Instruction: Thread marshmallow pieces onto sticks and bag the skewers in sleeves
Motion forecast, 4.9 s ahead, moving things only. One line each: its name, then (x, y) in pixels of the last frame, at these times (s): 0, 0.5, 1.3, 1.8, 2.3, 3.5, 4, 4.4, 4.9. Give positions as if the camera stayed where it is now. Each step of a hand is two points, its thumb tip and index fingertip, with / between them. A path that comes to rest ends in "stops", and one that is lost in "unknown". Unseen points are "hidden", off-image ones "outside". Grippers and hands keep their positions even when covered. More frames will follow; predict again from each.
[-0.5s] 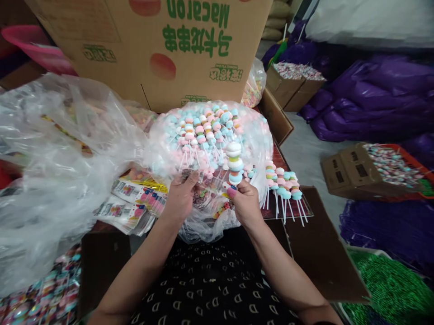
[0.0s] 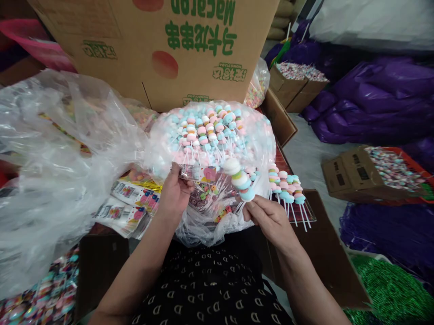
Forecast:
white and blue marshmallow skewer: (239, 181) (234, 191) (231, 191) (224, 194) (219, 193) (209, 192) (208, 189) (206, 188) (203, 187)
clear printed sleeve: (198, 173) (198, 177) (199, 178) (196, 180) (200, 185) (190, 177) (195, 173) (193, 171) (190, 179)
left hand: (176, 156)/(181, 169) (178, 155)/(180, 171) (179, 152)/(181, 169) (184, 156)/(183, 171) (184, 159)/(182, 174) (193, 165)/(203, 172) (208, 179)/(213, 179) (201, 169)/(207, 177) (189, 162)/(193, 167)
right hand: (246, 201)/(245, 219) (253, 206)/(254, 220) (254, 204)/(250, 204) (244, 202)/(241, 206) (238, 204)/(234, 208) (223, 208)/(218, 206) (223, 206)/(217, 208) (219, 207)/(214, 207) (223, 206)/(220, 205)

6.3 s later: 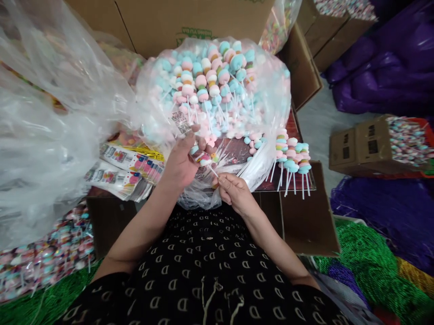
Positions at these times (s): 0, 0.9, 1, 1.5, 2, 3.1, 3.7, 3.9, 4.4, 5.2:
white and blue marshmallow skewer: (200, 153) (204, 145) (207, 144) (213, 145) (213, 144) (218, 147) (215, 145) (218, 145) (209, 133) (218, 139)
clear printed sleeve: (191, 138) (203, 137) (207, 138) (214, 142) (214, 141) (219, 145) (216, 143) (218, 143) (210, 129) (218, 137)
left hand: (192, 125)/(197, 128) (213, 154)/(211, 158) (215, 156)/(211, 163) (217, 162)/(214, 166) (217, 162)/(214, 166) (218, 159)/(213, 164) (214, 160)/(214, 160) (213, 159)/(214, 154) (211, 151)/(207, 164) (215, 160)/(218, 162)
right hand: (218, 176)/(214, 185) (225, 161)/(220, 161) (222, 158)/(216, 157) (218, 158)/(213, 160) (214, 157)/(214, 161) (219, 167)/(218, 168) (218, 161)/(216, 162) (219, 165)/(216, 167) (222, 164)/(220, 164) (220, 157)/(216, 161)

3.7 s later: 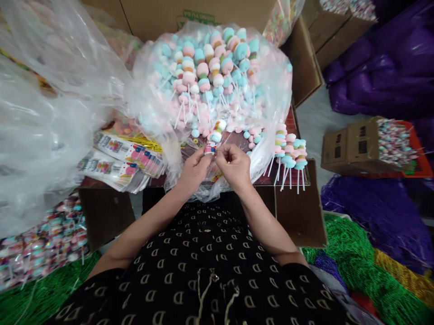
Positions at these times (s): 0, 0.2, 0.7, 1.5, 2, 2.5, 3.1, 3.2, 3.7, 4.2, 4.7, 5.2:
white and blue marshmallow skewer: (216, 137) (218, 137) (210, 125) (218, 132) (215, 126) (213, 120) (198, 114) (208, 110) (198, 117) (192, 123) stops
clear printed sleeve: (216, 135) (219, 136) (211, 120) (219, 129) (216, 125) (213, 120) (199, 117) (209, 116) (200, 120) (193, 124) stops
left hand: (214, 153)/(214, 153) (212, 153)/(213, 147) (212, 143)/(207, 157) (215, 153)/(218, 155) (205, 145)/(210, 141) (205, 146)/(206, 146) (201, 159)/(197, 165) (200, 159)/(199, 166) (218, 144)/(215, 151) (212, 152)/(203, 163) (200, 141)/(206, 146) (207, 144)/(214, 135)
right hand: (218, 154)/(216, 155) (218, 158)/(216, 160) (222, 157)/(220, 157) (221, 150)/(216, 154) (213, 163)/(211, 165) (198, 163)/(201, 169) (207, 158)/(209, 164) (212, 157)/(213, 162) (207, 163)/(207, 165) (214, 160)/(210, 159) (213, 164)/(204, 149) (208, 166)/(200, 153)

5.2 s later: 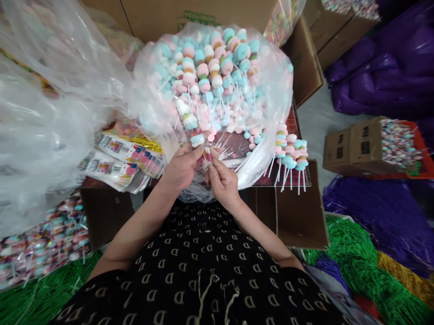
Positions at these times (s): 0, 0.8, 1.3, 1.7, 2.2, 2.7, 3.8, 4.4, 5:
white and blue marshmallow skewer: (190, 123) (189, 125) (195, 129) (211, 142) (183, 131) (55, 114) (121, 123) (168, 123) (197, 144)
clear printed sleeve: (192, 126) (191, 128) (196, 131) (211, 142) (184, 130) (58, 115) (121, 121) (168, 121) (197, 142)
gold twist tie: hidden hidden hidden hidden hidden hidden (146, 144) (167, 149) (192, 160)
left hand: (206, 144)/(213, 136) (207, 142)/(212, 131) (210, 152)/(204, 170) (213, 161)/(207, 169) (181, 154)/(175, 166) (83, 134)/(93, 150) (127, 145)/(137, 158) (167, 143)/(168, 161) (195, 153)/(183, 177)
right hand: (208, 167)/(199, 154) (208, 166)/(200, 154) (229, 148)/(219, 138) (203, 144)/(195, 135) (165, 142)/(176, 138) (149, 146)/(150, 148) (148, 147)/(152, 151) (175, 152)/(172, 158) (193, 159)/(186, 160)

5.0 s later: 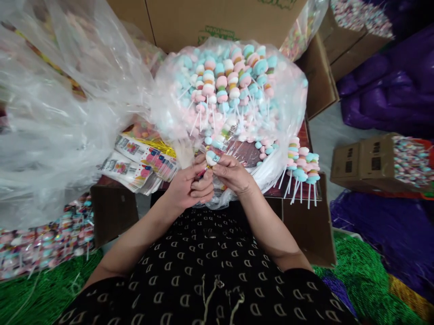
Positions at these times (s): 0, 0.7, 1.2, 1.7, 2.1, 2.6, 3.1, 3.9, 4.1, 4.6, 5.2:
white and blue marshmallow skewer: (214, 153) (211, 133) (209, 135) (213, 146) (218, 171) (221, 181) (341, 223) hidden hidden hidden hidden
clear printed sleeve: (215, 151) (212, 131) (209, 134) (213, 145) (218, 171) (220, 181) (341, 223) hidden hidden hidden hidden
gold twist tie: (209, 167) (206, 155) (207, 159) (218, 154) (216, 155) hidden hidden hidden hidden hidden hidden
clear printed sleeve: hidden hidden hidden hidden hidden hidden hidden hidden hidden (153, 155) (217, 165)
left hand: (213, 161)/(198, 183) (205, 149)/(201, 165) (210, 150)/(213, 147) (190, 134)/(213, 161) (216, 156)/(211, 177) (226, 178)/(229, 174) (207, 165)/(212, 159) (146, 151)/(145, 150) (144, 148)/(144, 152) (152, 150)/(152, 154) (213, 173)/(209, 172)
right hand: (211, 167)/(201, 166) (207, 154)/(205, 161) (207, 160)/(208, 166) (222, 152)/(221, 159) (221, 155)/(221, 163) (224, 174)/(224, 176) (360, 220)/(355, 217) unknown

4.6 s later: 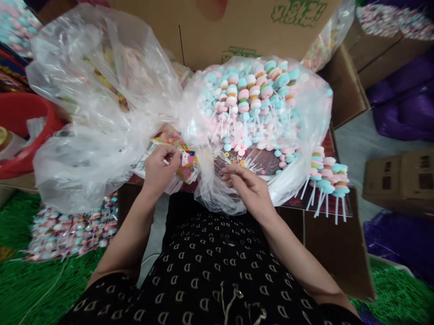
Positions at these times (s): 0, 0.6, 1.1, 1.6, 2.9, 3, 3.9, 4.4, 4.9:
clear printed sleeve: (178, 158) (238, 169) (238, 165) (235, 164) (213, 147) (215, 147) (225, 162) stops
blue, white and pink marshmallow skewer: hidden hidden hidden hidden (250, 151) (252, 156) (249, 172) (247, 172) (244, 174)
left hand: (178, 154)/(177, 157) (234, 178)/(229, 176) (232, 168)/(220, 179) (228, 167)/(225, 173) (208, 149)/(205, 149) (212, 150)/(207, 150) (223, 159)/(223, 160) stops
right hand: (230, 176)/(223, 169) (244, 166)/(246, 175) (244, 167)/(245, 169) (243, 149)/(251, 174) (271, 164)/(266, 165) (275, 168)/(270, 169) (276, 182)/(269, 183) (269, 184)/(264, 188) (273, 185)/(264, 195)

